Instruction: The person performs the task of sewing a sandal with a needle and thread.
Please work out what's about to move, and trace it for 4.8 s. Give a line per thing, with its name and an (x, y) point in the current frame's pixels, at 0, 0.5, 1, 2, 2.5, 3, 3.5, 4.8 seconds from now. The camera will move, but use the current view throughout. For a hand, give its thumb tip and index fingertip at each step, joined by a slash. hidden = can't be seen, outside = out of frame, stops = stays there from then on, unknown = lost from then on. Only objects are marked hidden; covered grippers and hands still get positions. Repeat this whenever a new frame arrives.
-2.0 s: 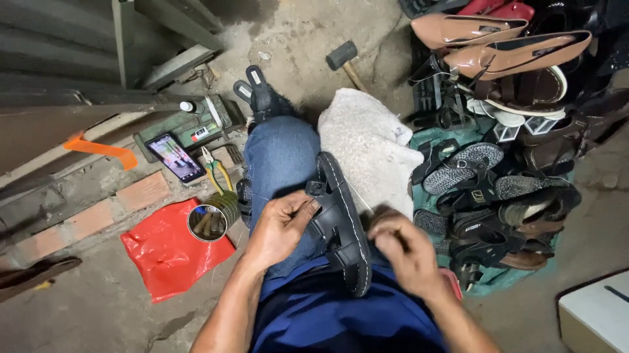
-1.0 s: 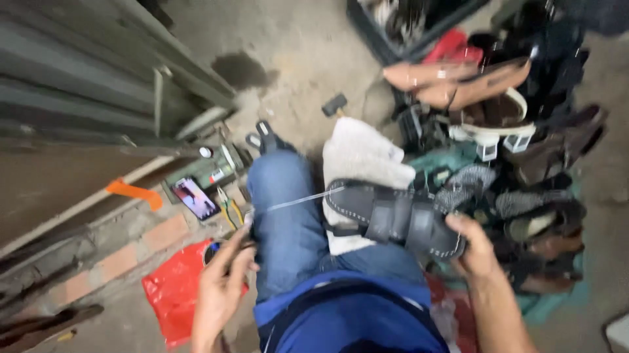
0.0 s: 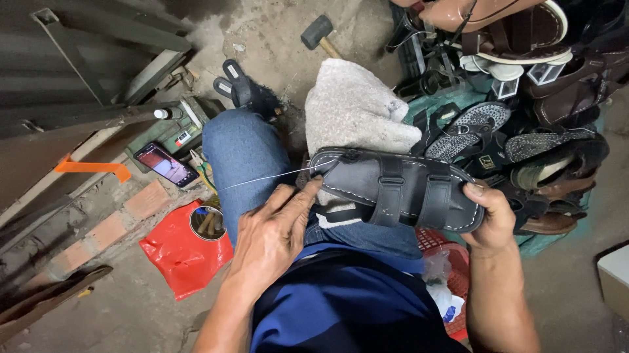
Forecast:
black sandal with white stitching: (397, 189) (398, 189) (409, 176) (344, 226) (297, 238) (299, 228) (299, 225) (302, 220)
white thread: (275, 176) (275, 176) (275, 176) (275, 176) (326, 186) (310, 178) (310, 194) (335, 181)
left hand: (306, 206)/(317, 178) (306, 206)/(320, 178) (305, 202)/(323, 171) (307, 175)/(292, 196) (253, 201)/(252, 214) (270, 192)/(277, 187) (269, 190)/(276, 188) (269, 182)/(267, 199)
right hand: (471, 187)/(446, 194) (473, 187)/(445, 190) (448, 197)/(415, 199) (354, 261)/(363, 201) (324, 264)/(320, 224) (317, 184)/(319, 183) (325, 205)/(313, 201) (351, 187)/(338, 191)

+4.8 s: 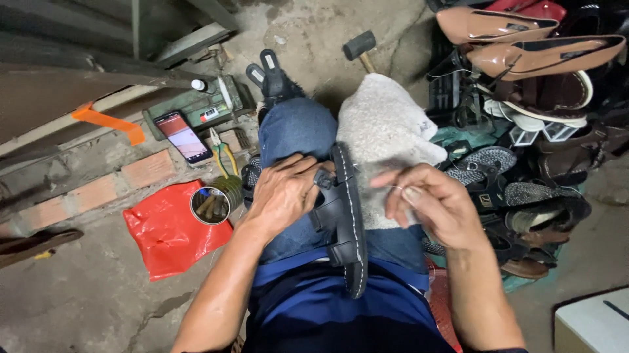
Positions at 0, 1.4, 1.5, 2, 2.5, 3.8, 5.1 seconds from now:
black sandal with white stitching: (344, 218) (340, 210) (340, 211) (338, 209) (397, 203) (415, 204) (344, 219)
stitching awl needle: hidden (267, 193) (276, 192) (293, 186) (303, 191) (114, 272) hidden
white thread: (390, 186) (293, 177) (295, 176) (288, 174) (320, 165) (240, 190) (373, 190)
left hand: (320, 175)/(311, 190) (285, 195)/(266, 209) (293, 190)/(283, 209) (296, 192)/(293, 213) (324, 188)/(328, 181) (89, 243)/(89, 266) (309, 201)/(316, 188)
right hand: (408, 195)/(395, 196) (367, 188)/(360, 196) (367, 207)/(370, 220) (350, 316)/(369, 205) (438, 239)/(422, 198) (462, 232)/(443, 183) (390, 237)/(407, 198)

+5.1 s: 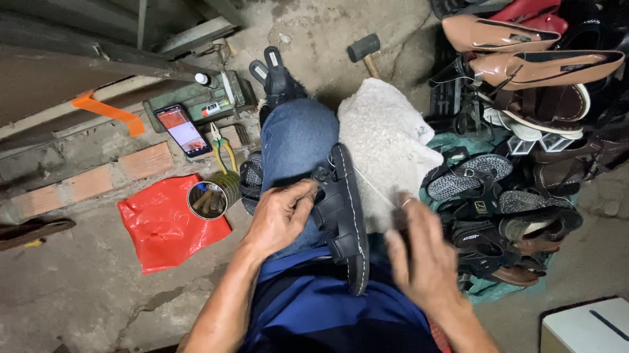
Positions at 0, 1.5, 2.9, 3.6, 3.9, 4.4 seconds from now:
black sandal with white stitching: (344, 217) (408, 209) (389, 224) (331, 234) (331, 232) (341, 219)
white thread: (374, 188) (317, 170) (317, 170) (392, 192) (350, 181) (353, 168)
left hand: (310, 198)/(318, 185) (339, 203)/(356, 178) (344, 174)/(332, 179) (302, 184)/(293, 198) (307, 179)/(292, 197) (305, 173)/(304, 189)
right hand: (389, 236)/(407, 198) (460, 228)/(446, 213) (420, 284)/(412, 206) (431, 197)/(452, 190) (381, 188)/(384, 186) (376, 192)/(363, 178)

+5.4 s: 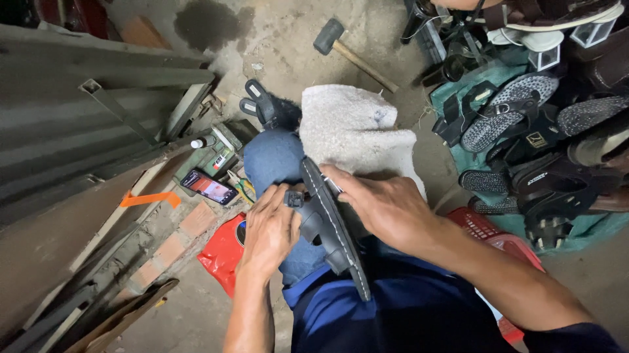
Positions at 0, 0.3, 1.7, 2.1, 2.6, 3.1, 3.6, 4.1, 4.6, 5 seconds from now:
black sandal with white stitching: (332, 228) (331, 225) (344, 213) (342, 211) (348, 209) (335, 217) (366, 207) (366, 213) (410, 193) (410, 191)
stitching awl needle: hidden (267, 215) (274, 197) (288, 212) (274, 221) (190, 326) (202, 317) (219, 304) (243, 286) (318, 226)
white thread: (332, 184) (322, 180) (288, 184) (302, 197) (300, 194) (266, 240) (290, 220) (321, 205) (299, 209) (299, 209)
left hand: (292, 208)/(298, 205) (291, 216)/(265, 224) (272, 202)/(273, 186) (295, 210)/(292, 220) (296, 215)/(294, 220) (195, 323)/(202, 319) (199, 332)/(210, 347) (229, 299)/(230, 290) (249, 296)/(249, 285) (320, 245)/(324, 220)
right hand: (346, 197)/(326, 165) (341, 186)/(324, 165) (377, 238)/(367, 186) (375, 228)/(355, 185) (382, 228)/(363, 185) (361, 262)/(360, 214) (508, 150)/(497, 142) (376, 288)/(391, 212) (477, 195)/(464, 188) (481, 186)/(466, 184)

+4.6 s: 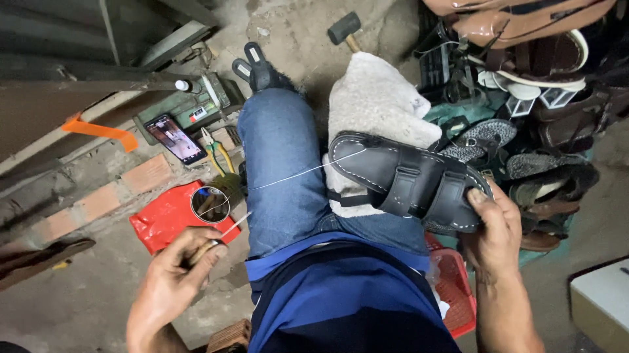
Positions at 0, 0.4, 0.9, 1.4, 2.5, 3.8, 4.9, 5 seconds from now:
black sandal with white stitching: (410, 182) (410, 180) (415, 177) (421, 179) (342, 216) (331, 204) (342, 194) (340, 193)
stitching awl needle: (214, 242) (333, 186) (345, 160) (345, 155) hidden hidden hidden hidden
left hand: (219, 254)/(221, 243) (332, 205)/(340, 181) (342, 184)/(356, 157) (339, 181)/(358, 155) (301, 177)/(304, 179) (291, 177)/(283, 188) (296, 158)/(278, 174) (299, 155)/(280, 171)
right hand: (472, 194)/(460, 187) (476, 187)/(462, 185) (482, 181)/(467, 179) (463, 213)/(469, 166) (354, 283)/(362, 220) (346, 273)/(361, 181) (351, 267)/(365, 167) (346, 267)/(361, 168)

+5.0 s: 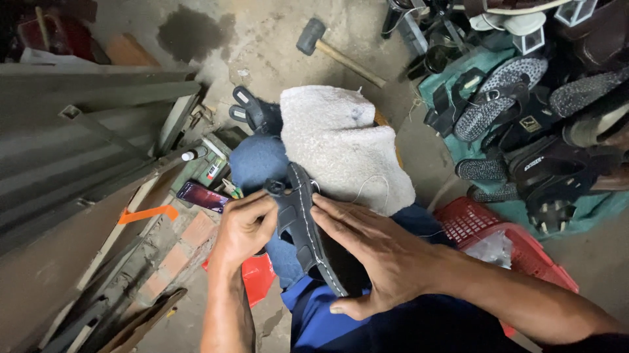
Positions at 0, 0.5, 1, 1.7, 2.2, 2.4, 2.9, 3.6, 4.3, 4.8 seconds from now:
black sandal with white stitching: (314, 231) (311, 239) (326, 235) (323, 231) (328, 223) (324, 225) (310, 231) (347, 216) (348, 222) (353, 224)
stitching awl needle: hidden hidden hidden hidden (264, 241) (268, 240) (272, 237) (313, 199) (210, 294) (248, 262)
white thread: (369, 186) (299, 213) (301, 202) (304, 201) (266, 221) (266, 215) (267, 228) (256, 234) (261, 250) (294, 225)
left hand: (274, 202)/(259, 225) (275, 217)/(277, 225) (290, 214)/(292, 229) (300, 214)/(288, 222) (273, 243)/(269, 262) (275, 239)/(278, 260) (276, 235)/(275, 249) (313, 204)/(309, 200) (215, 300)/(211, 308) (212, 310)/(212, 307)
right hand: (331, 308)/(314, 211) (321, 211)/(320, 203) (341, 208)/(330, 199) (337, 204)/(328, 203) (340, 201)/(323, 191) (359, 234)/(356, 230) (344, 298)/(324, 219) (380, 258)/(400, 260) (378, 257)/(394, 251) (539, 157)/(517, 157)

